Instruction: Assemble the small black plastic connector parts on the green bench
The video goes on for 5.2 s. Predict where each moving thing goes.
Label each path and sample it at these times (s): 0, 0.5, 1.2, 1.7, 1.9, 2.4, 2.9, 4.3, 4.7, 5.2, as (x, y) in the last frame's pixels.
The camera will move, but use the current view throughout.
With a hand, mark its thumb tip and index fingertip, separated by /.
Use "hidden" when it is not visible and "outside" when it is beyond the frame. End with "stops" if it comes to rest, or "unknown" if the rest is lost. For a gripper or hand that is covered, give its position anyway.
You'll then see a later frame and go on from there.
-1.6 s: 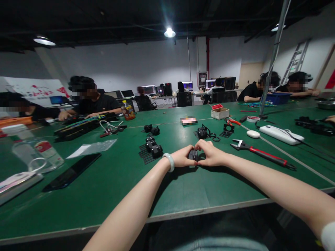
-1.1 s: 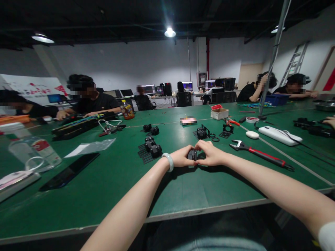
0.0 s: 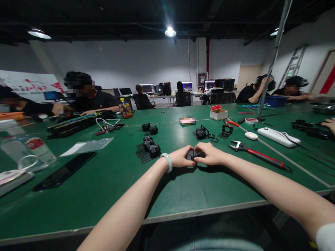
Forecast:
right hand: (196, 160)/(196, 153) (196, 161)/(196, 154) (199, 163)/(197, 153) stops

